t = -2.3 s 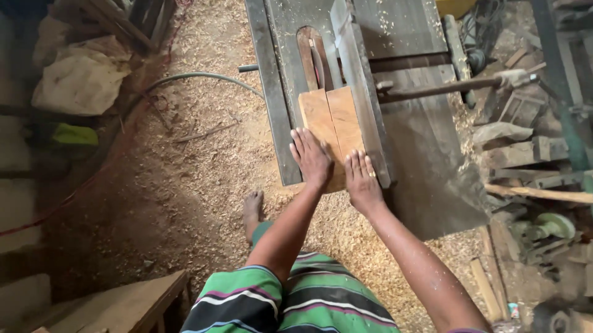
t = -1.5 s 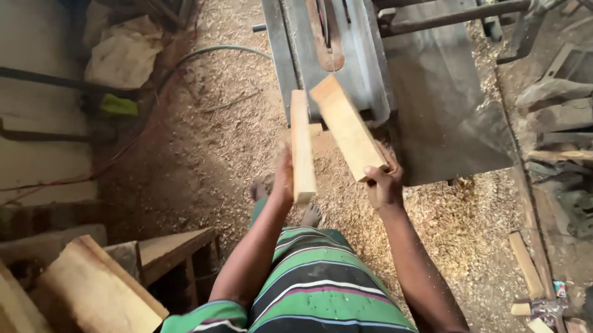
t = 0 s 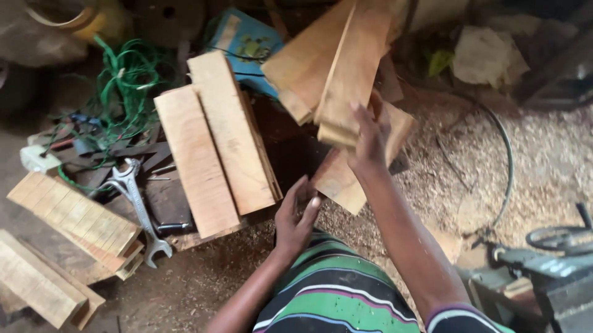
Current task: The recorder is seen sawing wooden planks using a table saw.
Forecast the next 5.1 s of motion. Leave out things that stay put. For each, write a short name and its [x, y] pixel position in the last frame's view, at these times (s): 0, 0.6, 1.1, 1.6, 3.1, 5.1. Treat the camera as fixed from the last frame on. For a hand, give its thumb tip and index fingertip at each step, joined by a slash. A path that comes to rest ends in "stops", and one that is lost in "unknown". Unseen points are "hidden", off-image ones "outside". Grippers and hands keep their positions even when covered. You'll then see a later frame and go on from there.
narrow cut wooden plank: [341, 65] [283, 50] [283, 50] [283, 50] hidden hidden
narrow cut wooden plank: [361, 69] [329, 61] [302, 65] [302, 65] hidden hidden
wide wooden plank with reddish edge: [361, 162] [361, 162] [361, 162] [367, 136] [483, 256] [578, 273]
left hand: [319, 202]/[306, 177] [332, 214]/[330, 199] [336, 220]/[334, 205] [347, 219]/[346, 205] [478, 273]/[477, 256] outside/[582, 327]
right hand: [354, 108]/[365, 87] [308, 95]/[327, 73] [328, 108]/[338, 86] [360, 188]/[359, 188] outside outside

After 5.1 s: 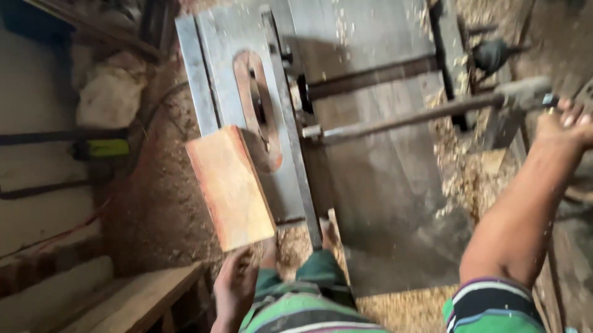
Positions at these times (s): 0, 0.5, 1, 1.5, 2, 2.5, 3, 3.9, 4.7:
metal saw fence with rod: [292, 131] [292, 131] [292, 131] [310, 104] [311, 116] [308, 115] [311, 119] [325, 114] [354, 119]
metal clamp handle: [552, 102] [526, 58] [525, 93] [523, 175] stops
right hand: outside [582, 22]/[574, 42] [463, 85]/[471, 94] [340, 208]/[349, 203] [344, 216]/[344, 220] [348, 211]/[344, 217] [345, 212]/[341, 219] [357, 210]/[352, 215] [380, 196]/[388, 204]

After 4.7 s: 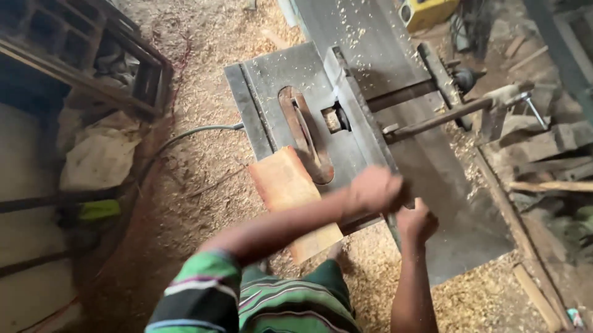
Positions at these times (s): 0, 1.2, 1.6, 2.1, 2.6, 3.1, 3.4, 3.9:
wide wooden plank with reddish edge: [294, 199] [294, 199] [294, 199] [322, 248] [334, 245] stops
metal saw fence with rod: [367, 139] [380, 149] [402, 174] [403, 178] [396, 180] [395, 175] [391, 170] [387, 183]
left hand: [402, 197]/[396, 194] [379, 60]/[373, 60] [347, 129]/[342, 95] [313, 272]/[290, 236] [307, 267]/[305, 265] [351, 79]/[351, 84] [356, 78]/[343, 97] [354, 84]/[343, 102]
right hand: [402, 200]/[411, 209] [407, 211]/[417, 227] [479, 233]/[479, 257] [464, 249]/[460, 264] [455, 242]/[451, 254] [467, 259]/[460, 270] [458, 260]/[450, 266] [463, 283]/[472, 298]

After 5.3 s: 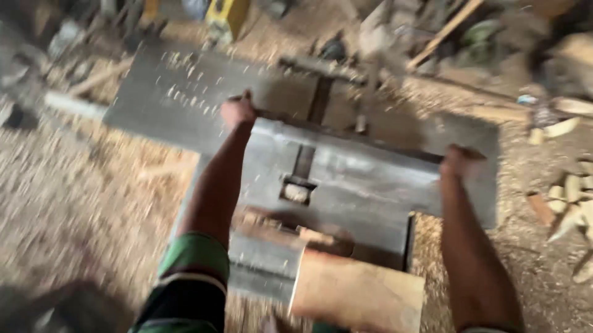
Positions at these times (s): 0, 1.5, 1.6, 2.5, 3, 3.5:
wide wooden plank with reddish edge: [357, 292] [357, 292] [357, 292] [328, 264] [337, 171] [354, 152]
metal saw fence with rod: [347, 153] [350, 139] stops
right hand: [456, 149]/[462, 153] [467, 50]/[469, 37] [440, 147]/[437, 145] [391, 262]/[389, 257] [367, 199]/[358, 172] [389, 165]/[369, 143]

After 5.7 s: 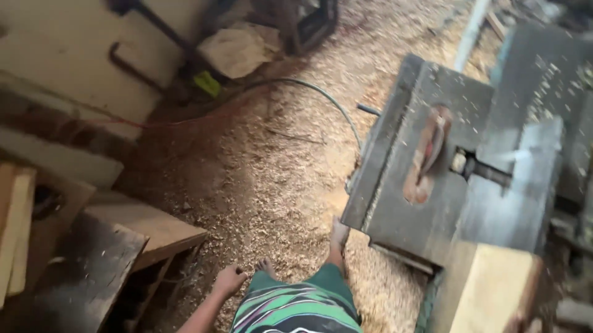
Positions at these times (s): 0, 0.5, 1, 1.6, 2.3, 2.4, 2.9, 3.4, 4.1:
wide wooden plank with reddish edge: hidden [511, 186] [568, 140] [490, 264] [541, 148] [544, 143] [479, 255] [523, 145] [392, 200]
left hand: [245, 276]/[241, 276] [248, 273]/[247, 273] [266, 265]/[265, 260] [327, 295]/[314, 302] [318, 281]/[306, 291] [314, 279]/[300, 290] [278, 242]/[273, 245] [254, 264]/[247, 272] [249, 279]/[245, 286]

